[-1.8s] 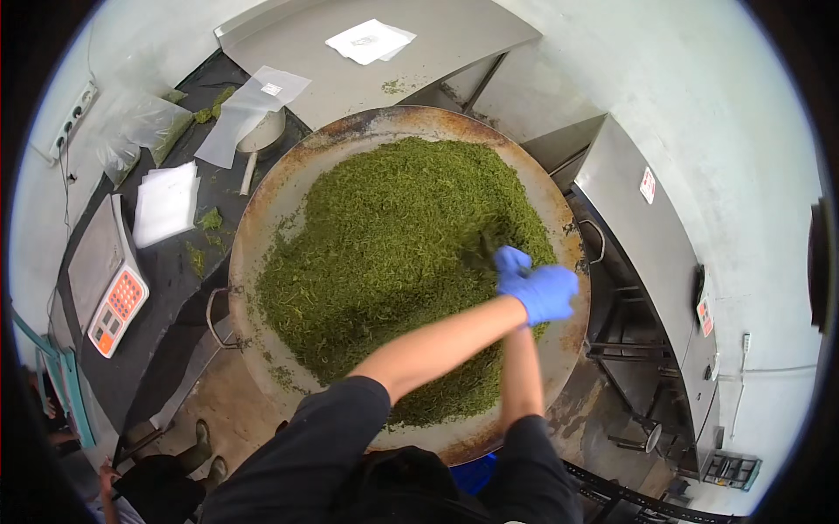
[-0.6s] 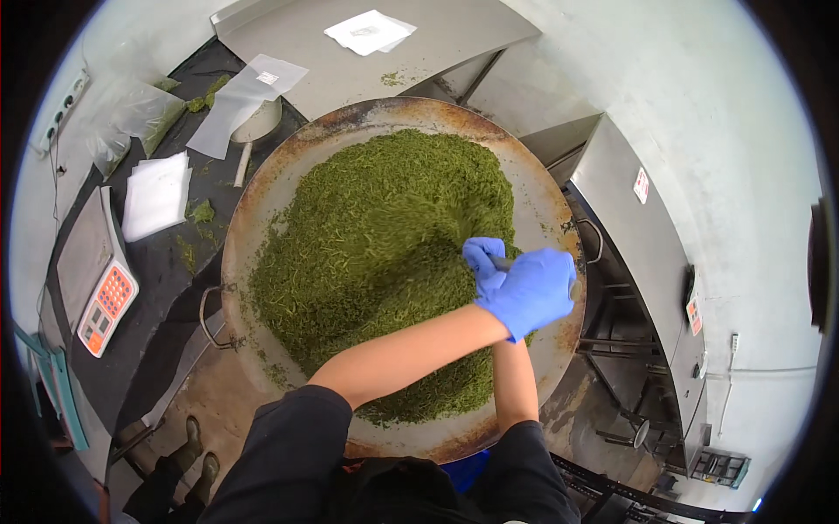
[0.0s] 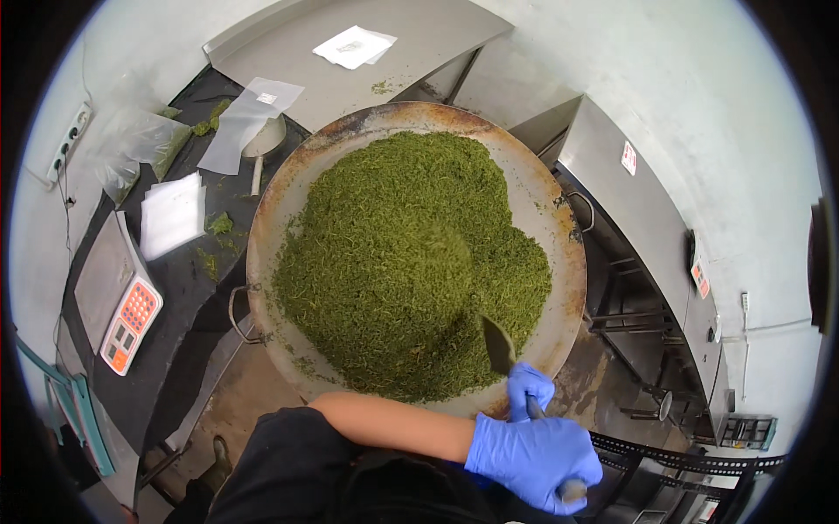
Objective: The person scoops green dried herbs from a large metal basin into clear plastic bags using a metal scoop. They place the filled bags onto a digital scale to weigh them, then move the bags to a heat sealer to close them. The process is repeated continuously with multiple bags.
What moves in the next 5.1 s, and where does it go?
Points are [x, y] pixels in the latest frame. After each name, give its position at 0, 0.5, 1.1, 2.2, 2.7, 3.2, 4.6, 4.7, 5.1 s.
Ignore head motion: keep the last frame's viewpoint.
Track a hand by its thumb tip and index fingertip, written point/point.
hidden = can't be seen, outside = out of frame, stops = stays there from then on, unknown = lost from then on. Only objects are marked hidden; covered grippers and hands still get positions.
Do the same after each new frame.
long-handled metal spatula: [523, 390] [493, 313] [436, 443] [371, 375] [348, 319] [479, 291] [433, 452] [449, 448] [483, 379]
left hand: [574, 499]/[557, 483] [554, 365]/[537, 367] [520, 513]/[487, 490] [457, 468]/[431, 466] [379, 391]/[361, 388] [480, 388]/[463, 385] [197, 321]/[197, 318] [191, 312]/[190, 311] [203, 283]/[202, 280]
right hand: [497, 391]/[517, 400] [474, 300]/[479, 317] [410, 414]/[426, 419] [358, 355]/[364, 368] [327, 300]/[338, 311] [450, 269]/[445, 285] [543, 445]/[513, 444] [549, 471]/[523, 462] [535, 378]/[520, 376]

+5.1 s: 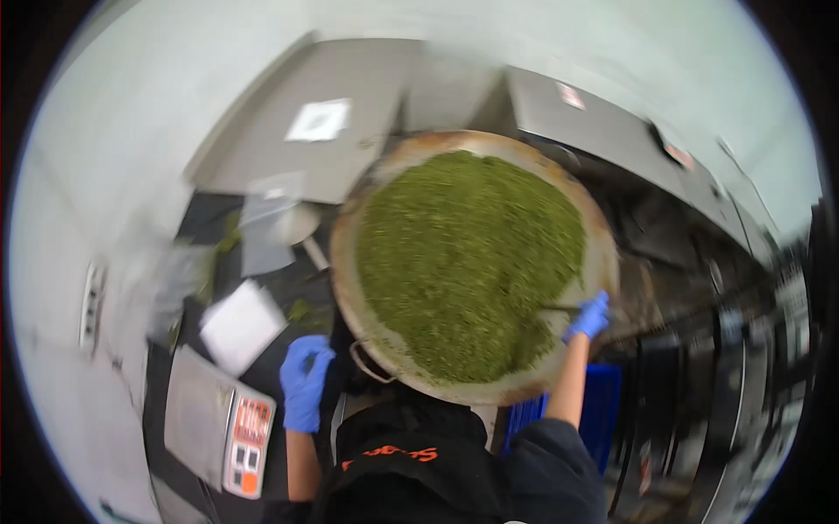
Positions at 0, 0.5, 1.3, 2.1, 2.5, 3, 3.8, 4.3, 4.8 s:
long-handled metal spatula: [572, 309] [578, 330] stops
clear plastic bag with white label: [270, 223] [270, 223] [270, 223] [275, 222] [275, 224] [271, 230] [271, 275] [287, 325] [307, 338]
left hand: [327, 355]/[325, 353] [330, 370]/[325, 365] [298, 317]/[285, 295] [276, 250]/[277, 248] [291, 258]/[291, 256] [304, 269]/[275, 251] [304, 286]/[300, 291] [300, 335]/[291, 335] [288, 382]/[287, 377]
right hand: [604, 292]/[592, 299] [601, 270]/[620, 262] [317, 257]/[294, 253] [395, 301]/[390, 288] [343, 306]/[333, 302] [345, 302]/[339, 298] [318, 312]/[323, 297] [309, 312]/[308, 303] [341, 315]/[331, 307]

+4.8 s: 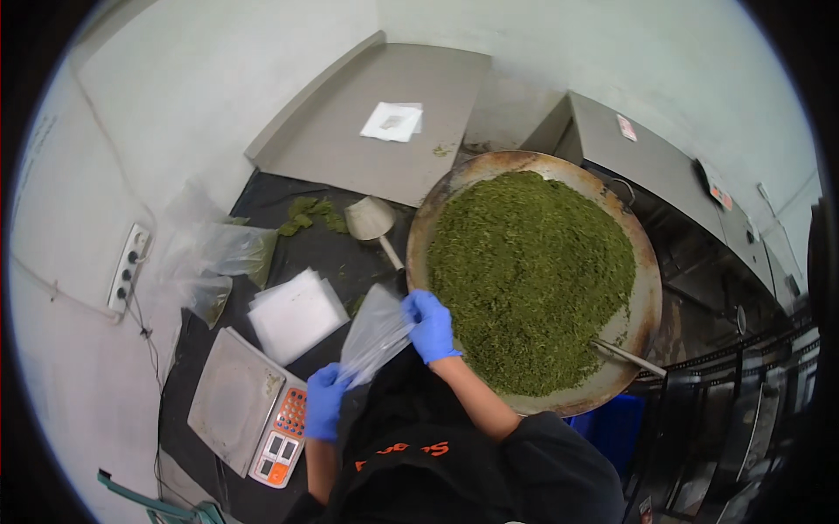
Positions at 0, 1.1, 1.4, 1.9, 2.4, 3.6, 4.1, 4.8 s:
long-handled metal spatula: [623, 354] [623, 354] [619, 352] [610, 354] [608, 342] [647, 240] [566, 359] [620, 277]
clear plastic bag with white label: [375, 334] [436, 329] [421, 300] [365, 291] [453, 272] [549, 280] [499, 261] [521, 275]
left hand: [345, 377]/[345, 372] [431, 348]/[436, 351] [382, 290]/[406, 279] [384, 300]/[352, 267] [467, 292]/[445, 225] [559, 297]/[566, 242] [510, 282]/[497, 215] [535, 275]/[527, 221]
right hand: [415, 315]/[408, 306] [425, 324]/[409, 315] [604, 327]/[604, 330] [602, 338]/[601, 344] [616, 332]/[615, 346] [646, 238]/[648, 234] [561, 346]/[561, 354] [626, 264]/[634, 280]

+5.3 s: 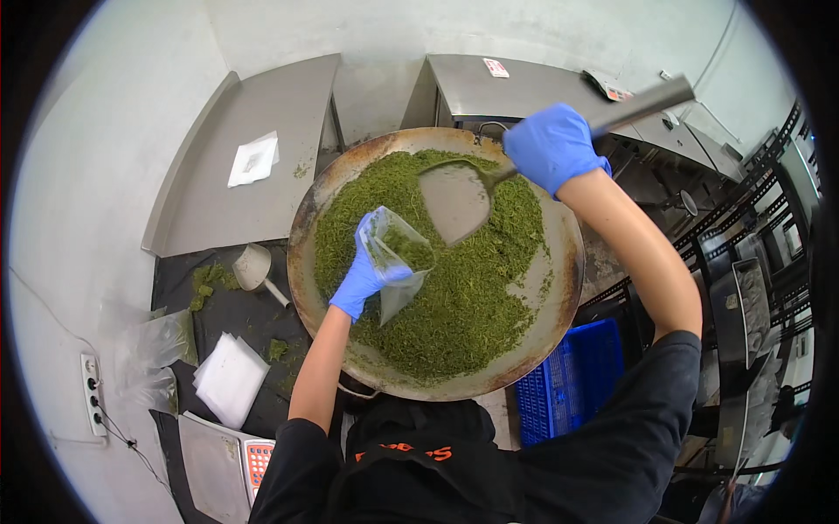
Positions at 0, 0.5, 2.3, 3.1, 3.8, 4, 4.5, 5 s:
long-handled metal spatula: [522, 165] [510, 256] [488, 305] hidden hidden hidden hidden hidden
clear plastic bag with white label: [399, 259] [362, 272] [382, 254] [147, 430] [196, 495] [196, 495] [204, 466] [207, 481]
left hand: [411, 273]/[376, 216] [382, 284]/[340, 226] [362, 224]/[368, 229] [141, 419]/[143, 423] [239, 452]/[232, 460] outside [189, 471]/[190, 471] outside
right hand: [524, 149]/[531, 153] [517, 244]/[524, 251] [406, 210]/[400, 210] [145, 317]/[142, 310] [195, 391]/[189, 381] [203, 376]/[204, 373] [190, 421]/[198, 424] [192, 359]/[199, 371]

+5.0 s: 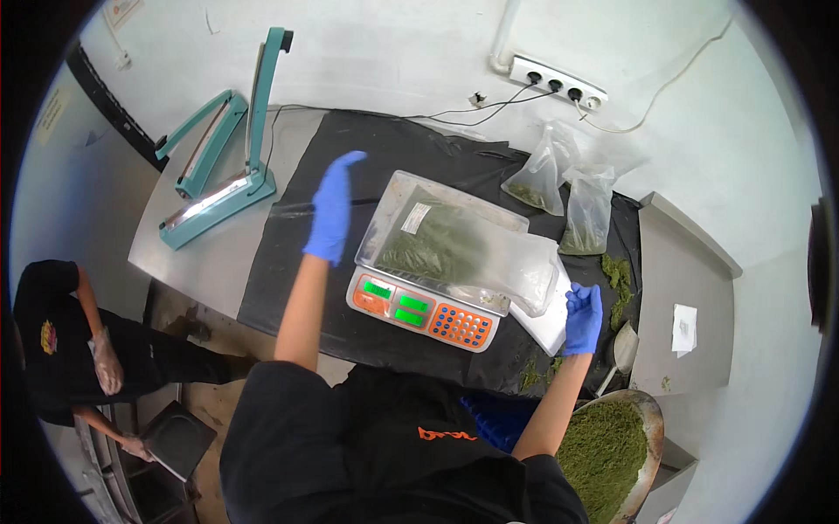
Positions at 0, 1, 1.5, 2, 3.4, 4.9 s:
clear plastic bag with white label: [465, 252] [454, 247] [457, 249] [457, 249] [457, 249] [352, 118]
left hand: [345, 170]/[360, 157] [238, 250]/[259, 234] [250, 242]/[274, 227] [497, 314]/[527, 246] [262, 240]/[266, 199] [363, 66]/[351, 64]
right hand: [595, 289]/[582, 292] [519, 278]/[519, 262] [581, 465]/[590, 458] [580, 344]/[587, 337] [590, 397]/[595, 387] [527, 389]/[522, 390]

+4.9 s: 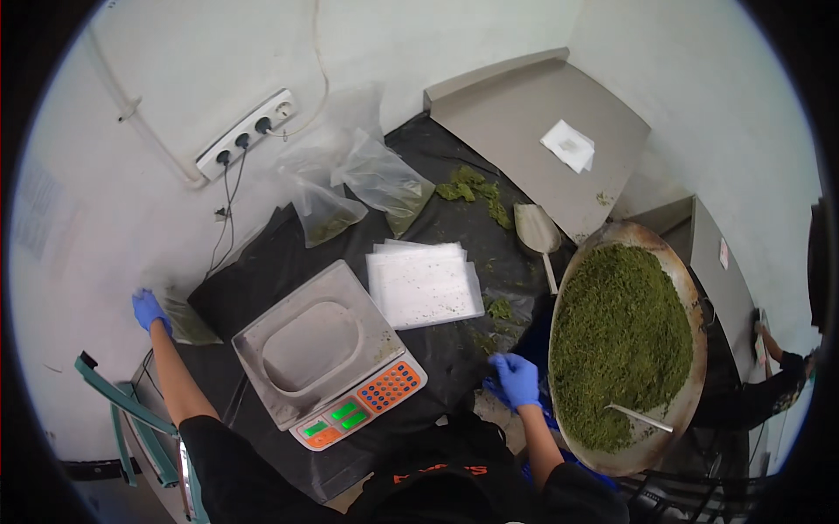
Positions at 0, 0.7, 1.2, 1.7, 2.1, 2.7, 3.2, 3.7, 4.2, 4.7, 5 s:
clear plastic bag with white label: [185, 318] [189, 297] stops
stack of empty plastic bags: [423, 284] [422, 263] [464, 243] [467, 250] stops
clear plastic bag: hidden hidden hidden hidden hidden [470, 265] [488, 281] [493, 339] [546, 386] [580, 377] [576, 378]
left hand: [147, 283]/[142, 289] [306, 246]/[286, 213] [334, 246]/[324, 216] [464, 248]/[463, 227] [463, 250]/[457, 235] [474, 279]/[472, 274] [477, 281]/[465, 274] [457, 341]/[460, 336] [511, 356]/[523, 353] [572, 377]/[572, 380] [557, 358]/[576, 351]
right hand: [497, 357]/[497, 358] [444, 265]/[452, 278] [477, 236]/[475, 235] [482, 280]/[504, 276] [525, 329]/[509, 336] [517, 324]/[506, 330] [508, 293]/[515, 281] [524, 346]/[523, 338] [595, 364]/[571, 367] [577, 382]/[568, 364] [643, 403]/[643, 411]

